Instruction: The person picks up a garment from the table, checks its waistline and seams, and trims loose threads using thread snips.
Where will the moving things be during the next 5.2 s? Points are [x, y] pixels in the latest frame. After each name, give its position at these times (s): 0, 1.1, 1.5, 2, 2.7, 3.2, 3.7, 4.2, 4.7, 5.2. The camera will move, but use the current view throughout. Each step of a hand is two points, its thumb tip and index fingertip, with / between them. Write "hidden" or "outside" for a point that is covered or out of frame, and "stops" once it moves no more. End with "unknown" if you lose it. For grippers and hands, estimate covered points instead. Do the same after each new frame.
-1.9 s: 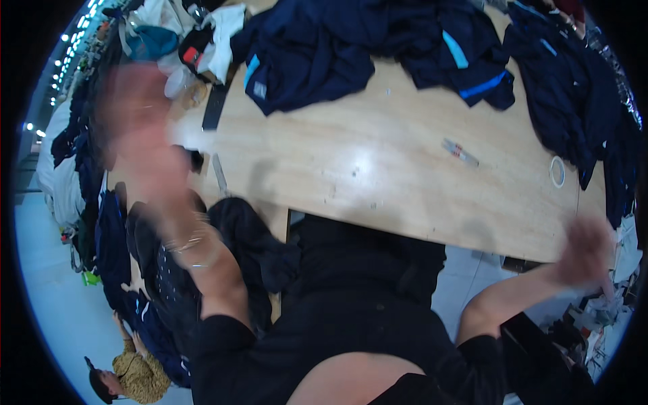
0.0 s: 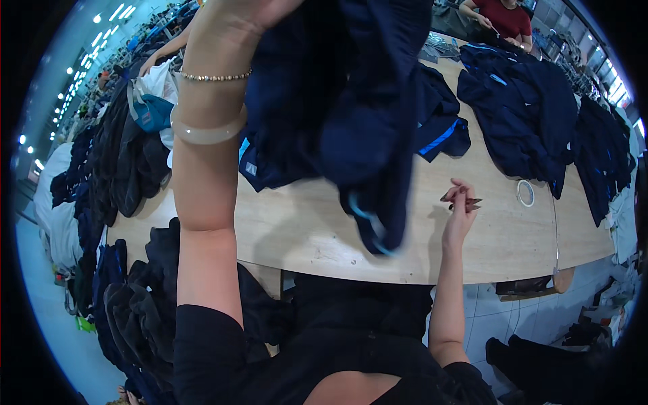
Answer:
navy shorts with light blue trim: [349, 111] [369, 226] [375, 230] [374, 224] [361, 215] [362, 181] [383, 182] [379, 186] [379, 224] [375, 230]
red-handled thread snips: [464, 204] [438, 171] [406, 189] [387, 169] [374, 147] [462, 120] [576, 128] [564, 117] [506, 202] [461, 236]
right hand: [458, 189]/[452, 185] [421, 174]/[418, 175] [408, 190]/[403, 182] [391, 174]/[394, 164] [355, 154]/[356, 149] [429, 113]/[429, 116] [559, 118]/[555, 125] [551, 110]/[548, 119] [504, 217]/[501, 209] [461, 240]/[456, 232]

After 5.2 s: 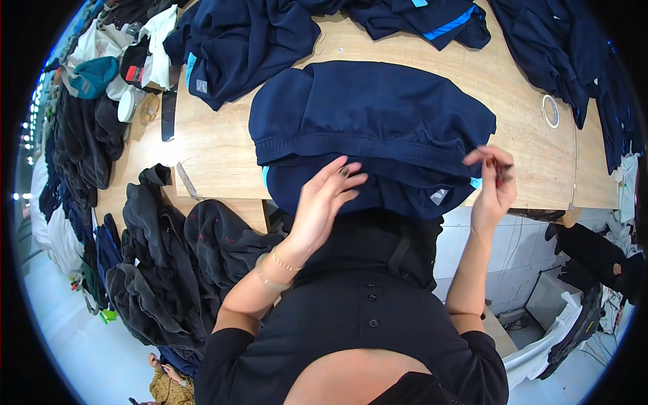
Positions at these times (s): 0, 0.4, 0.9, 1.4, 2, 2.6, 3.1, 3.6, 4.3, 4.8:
navy shorts with light blue trim: [370, 137] [390, 159] [379, 139] [373, 152] stops
red-handled thread snips: [504, 170] [303, 98] hidden [440, 63] [407, 112] [421, 103] [403, 104] [456, 119] [394, 134] [394, 133]
left hand: [342, 172]/[352, 163] [375, 148]/[380, 134] [248, 175]/[266, 123] [310, 135]/[300, 107] [345, 136]/[336, 107] [362, 133]/[360, 135] [353, 136]/[354, 121] [355, 144]/[361, 127] stops
right hand: [485, 158]/[480, 147] [303, 121]/[283, 128] [562, 20]/[546, 10] [439, 61]/[439, 59] [391, 111]/[382, 111] [404, 101]/[389, 97] [386, 108]/[369, 105] [442, 122]/[456, 111] [380, 146]/[406, 128] [379, 146]/[406, 128]

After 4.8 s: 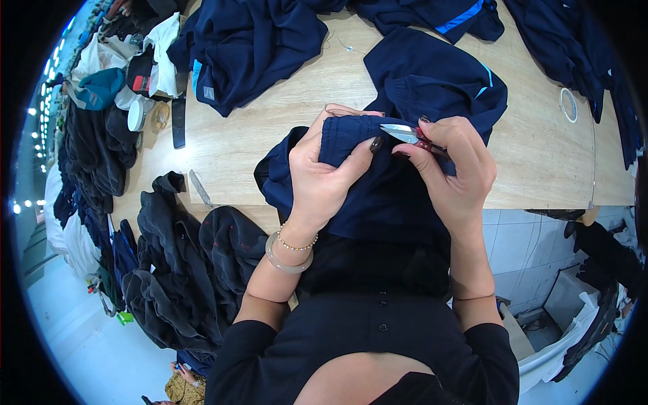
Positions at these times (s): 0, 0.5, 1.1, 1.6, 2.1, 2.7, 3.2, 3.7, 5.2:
navy shorts with light blue trim: [390, 152] [390, 153] [395, 147] [393, 148] [395, 147] [393, 163] [391, 162] [386, 165] [393, 150]
red-handled thread snips: [411, 137] [415, 136] [450, 107] [428, 140] [443, 127] [428, 144] [421, 148] [356, 64] [439, 103]
left hand: [373, 146]/[374, 129] [373, 148]/[379, 128] [384, 154]/[386, 144] [384, 163]/[392, 147] [383, 166]/[390, 152] [382, 172]/[384, 157] [385, 174]/[387, 159] [349, 155]/[343, 132] [396, 132]/[396, 122]
right hand: [395, 150]/[424, 131] [402, 146]/[429, 129] [432, 115]/[431, 103] [420, 152]/[431, 132] [425, 143]/[437, 118] [424, 162]/[441, 128] [421, 162]/[435, 131] [369, 59]/[361, 72] [456, 94]/[429, 98]

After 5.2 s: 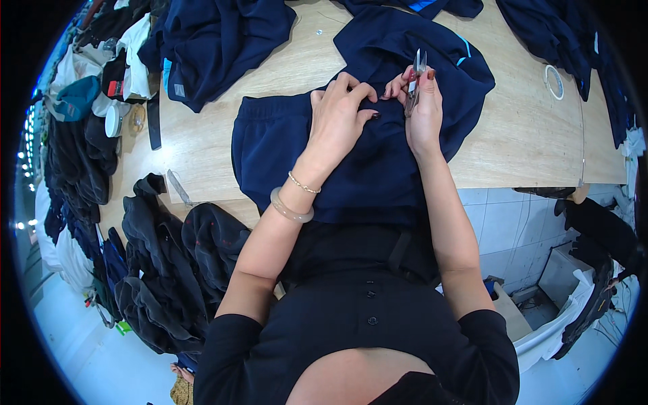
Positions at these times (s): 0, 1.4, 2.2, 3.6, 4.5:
red-handled thread snips: [415, 81] [417, 72] [414, 119] [404, 99] [402, 123]
left hand: [372, 113]/[371, 103] [370, 106]/[366, 99] [370, 99]/[376, 67] [362, 125]/[352, 109] [362, 106]/[354, 108]
right hand: [433, 71]/[405, 77] [427, 64]/[400, 69] [405, 118]/[419, 134] [385, 104]/[400, 90] [396, 126]/[408, 134]

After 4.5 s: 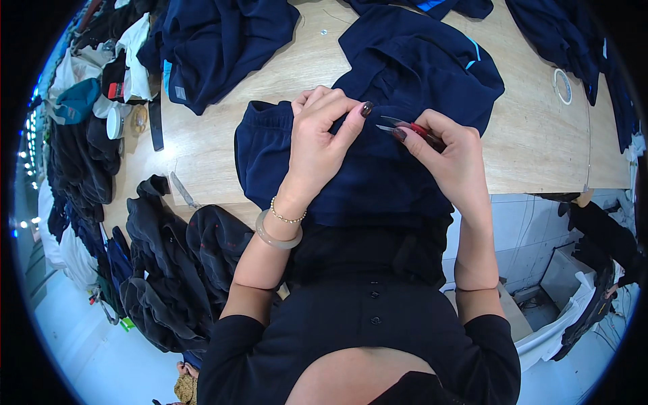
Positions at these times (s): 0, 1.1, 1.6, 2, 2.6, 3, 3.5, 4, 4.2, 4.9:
red-handled thread snips: [409, 131] [415, 120] [424, 114] [430, 100] [410, 111] [411, 102] [411, 111] [394, 133] [394, 129] [419, 94]
left hand: [368, 112]/[361, 114] [390, 132]/[379, 118] [367, 112]/[358, 87] [371, 111]/[361, 86] [366, 103]/[357, 80] [364, 110]/[357, 89] [365, 123]/[357, 103] [356, 116]/[351, 102] [359, 123]/[357, 110] [364, 117]/[370, 116]
right hand: [403, 133]/[415, 141] [401, 123]/[410, 102] [407, 119]/[416, 98] [401, 102]/[401, 102] [395, 119]/[388, 111] [395, 122]/[395, 115] [394, 131]/[398, 128] [385, 142]/[387, 129] [391, 141]/[394, 136] [415, 108]/[420, 107]

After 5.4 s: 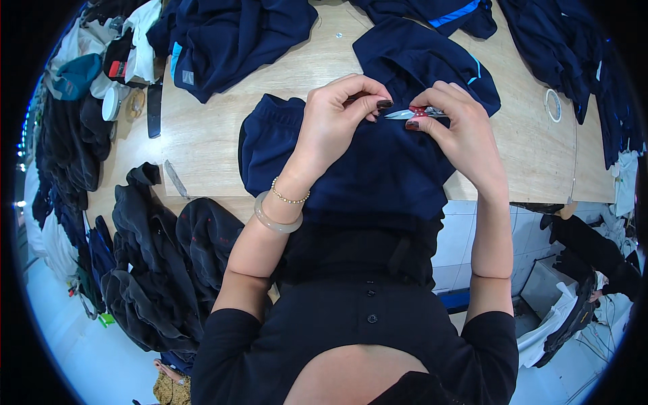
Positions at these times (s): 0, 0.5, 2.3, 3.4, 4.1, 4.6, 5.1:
navy shorts with light blue trim: [370, 137] [370, 135] [390, 147] [374, 133] [375, 133] [372, 132] [370, 133]
red-handled thread snips: [413, 113] [409, 116] hidden [457, 92] [456, 90] [418, 92] [398, 101]

